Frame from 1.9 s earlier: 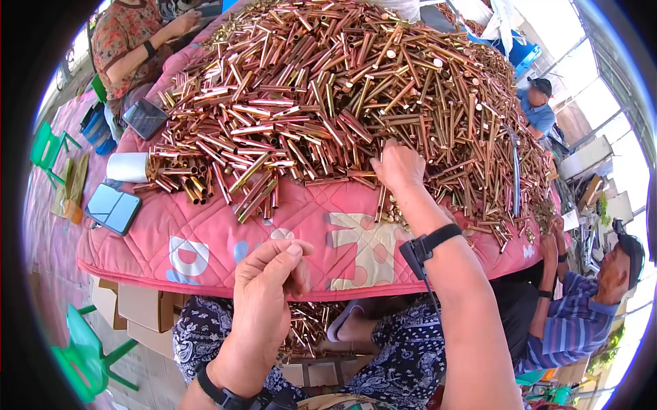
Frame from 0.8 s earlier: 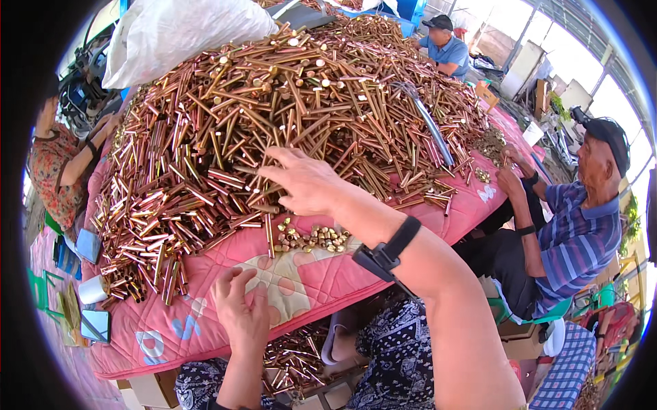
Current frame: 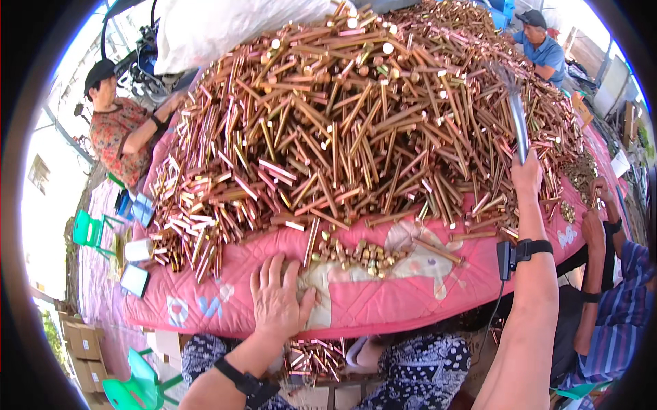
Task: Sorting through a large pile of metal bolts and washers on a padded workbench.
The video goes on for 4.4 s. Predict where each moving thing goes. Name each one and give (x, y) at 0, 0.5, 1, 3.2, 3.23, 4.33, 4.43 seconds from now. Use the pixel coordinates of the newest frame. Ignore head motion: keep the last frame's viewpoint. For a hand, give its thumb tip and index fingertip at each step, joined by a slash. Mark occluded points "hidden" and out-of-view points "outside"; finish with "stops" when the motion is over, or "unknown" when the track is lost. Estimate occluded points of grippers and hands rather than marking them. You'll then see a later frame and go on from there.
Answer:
metal hand rake: (516, 115) (432, 67) (353, 57) (369, 214) (371, 198) (394, 146) (393, 160)
left hand: (311, 292)/(294, 262) (312, 288)/(295, 261) (316, 287)/(295, 257) (340, 285)/(292, 227) stops
right hand: (516, 154)/(524, 153) (426, 103)/(445, 49) (357, 82)/(350, 37) (375, 258)/(390, 210) (374, 250)/(391, 198) (401, 190)/(404, 123) (400, 211)/(405, 143)

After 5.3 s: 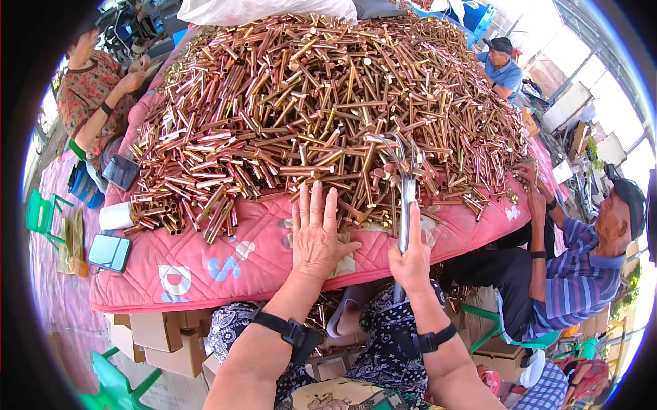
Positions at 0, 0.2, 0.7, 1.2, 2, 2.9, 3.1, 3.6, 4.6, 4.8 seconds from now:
metal hand rake: (408, 203) (403, 221) (466, 129) (419, 89) (337, 66) (311, 68) (313, 87) (310, 162) (318, 117) (322, 142)
left hand: (355, 246)/(331, 188) (356, 244)/(331, 185) (354, 244)/(332, 190) (360, 243)/(338, 190) (350, 227)/(315, 191) (329, 219)/(269, 187) (325, 218)/(265, 186) (311, 209)/(240, 181) (323, 214)/(256, 182) (326, 218)/(260, 180)
right hand: (397, 246)/(419, 205) (392, 266)/(416, 226) (465, 181)/(472, 124) (447, 140)/(435, 83) (345, 95)/(343, 51) (316, 84)/(314, 62) (321, 108)/(316, 71) (333, 209)/(323, 149) (327, 137)/(323, 98) (333, 183)/(335, 130)

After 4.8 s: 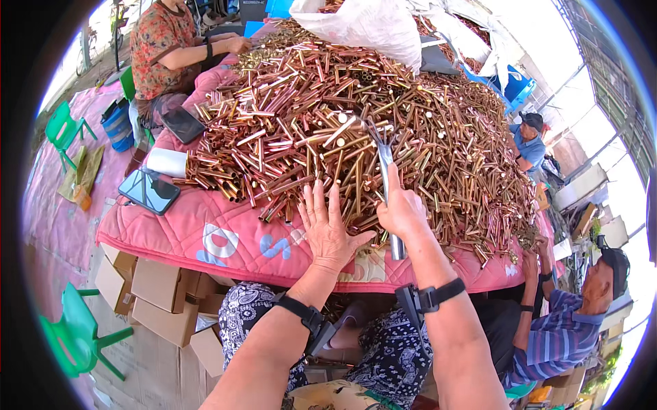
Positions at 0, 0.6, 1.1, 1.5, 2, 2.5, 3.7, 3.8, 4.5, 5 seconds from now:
metal hand rake: (388, 172) (383, 210) (387, 236) (389, 233) (410, 219) (462, 184) (467, 249) stops
left hand: (371, 233)/(333, 185) (373, 243)/(343, 195) (374, 250)/(356, 203) (374, 247)/(360, 204) (359, 242)/(357, 205) (362, 241)/(359, 205) (365, 227)/(357, 195) (363, 224)/(354, 191) (347, 230)/(343, 203) (338, 226)/(321, 199)
right hand: (386, 207)/(398, 166) (382, 257)/(398, 214) (385, 273)/(399, 238) (390, 269)/(403, 236) (399, 257)/(424, 229) (460, 216)/(457, 182) (454, 338)/(452, 334) (429, 357)/(429, 354) (361, 354)/(367, 339) (354, 371)/(361, 361)

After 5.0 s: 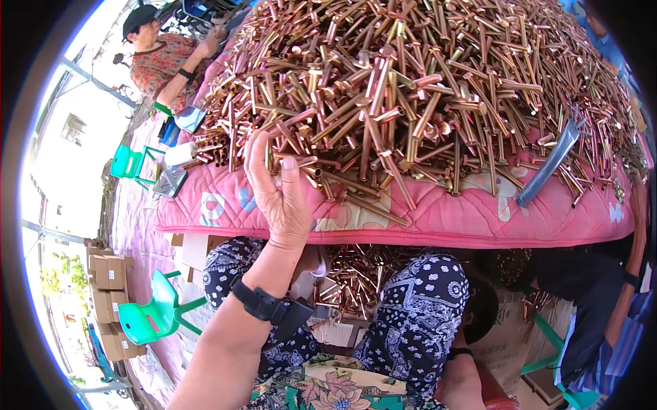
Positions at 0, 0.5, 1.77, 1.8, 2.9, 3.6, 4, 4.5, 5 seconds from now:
handful of flat metal washers: hidden hidden (349, 195) (334, 191) hidden hidden hidden hidden hidden
left hand: (288, 159)/(263, 135) (253, 197)/(238, 174) (345, 207)/(281, 162) (348, 200)/(284, 157) (332, 174)/(296, 144) (344, 175)/(298, 137) (333, 172)/(294, 138) (327, 171)/(291, 138) (351, 187)/(302, 146)
right hand: (431, 329)/(440, 319) (447, 318)/(456, 309) (358, 201)/(367, 179) (327, 186)/(340, 164) (312, 186)/(312, 167) (454, 326)/(470, 315) (444, 319)/(454, 303) (439, 324)/(450, 305) (444, 326)/(452, 309)

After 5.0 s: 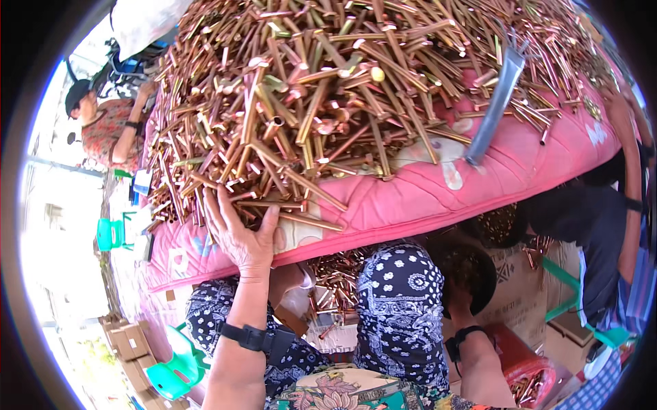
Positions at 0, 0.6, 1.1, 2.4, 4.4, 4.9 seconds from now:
left hand: (277, 206)/(217, 186) (272, 205)/(212, 187) (295, 223)/(218, 190) (220, 215)/(185, 199) (271, 203)/(214, 188) (267, 204)/(215, 185)
right hand: (446, 295)/(448, 276) (455, 287)/(456, 280) (503, 269)/(507, 257) (480, 206)/(495, 189) (365, 128)/(386, 99) (375, 142)/(375, 122)

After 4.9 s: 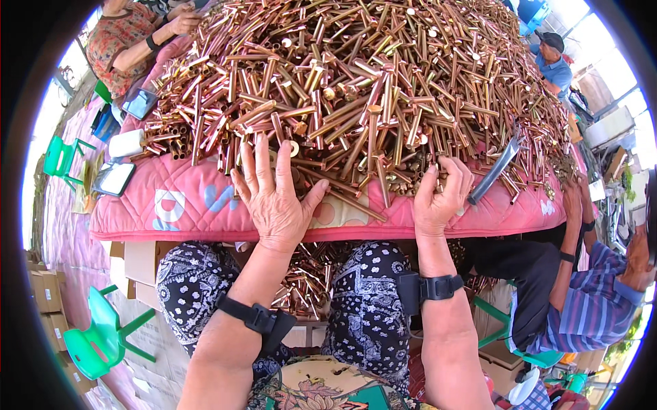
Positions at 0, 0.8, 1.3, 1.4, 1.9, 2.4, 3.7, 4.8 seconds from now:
long brass-colored bolt: hidden (319, 286) (290, 238) (293, 238) (299, 251) (283, 267) (267, 254) (300, 260)
copper-colored metal sleeve: hidden hidden hidden hidden hidden hidden (319, 212) (295, 265)
left hand: (323, 181)/(286, 140) (318, 292)/(316, 268) (280, 245)/(299, 253) (282, 244)/(300, 252) (286, 255)/(295, 244) (263, 248)/(285, 239) (255, 261)/(272, 253) (291, 263)/(304, 270)
right hand: (433, 170)/(443, 158) (328, 284)/(328, 276) (321, 200)/(320, 197) (322, 207)/(322, 205) (316, 239)/(317, 236) (299, 256)/(295, 253) (342, 198)/(330, 191) (317, 243)/(321, 241)

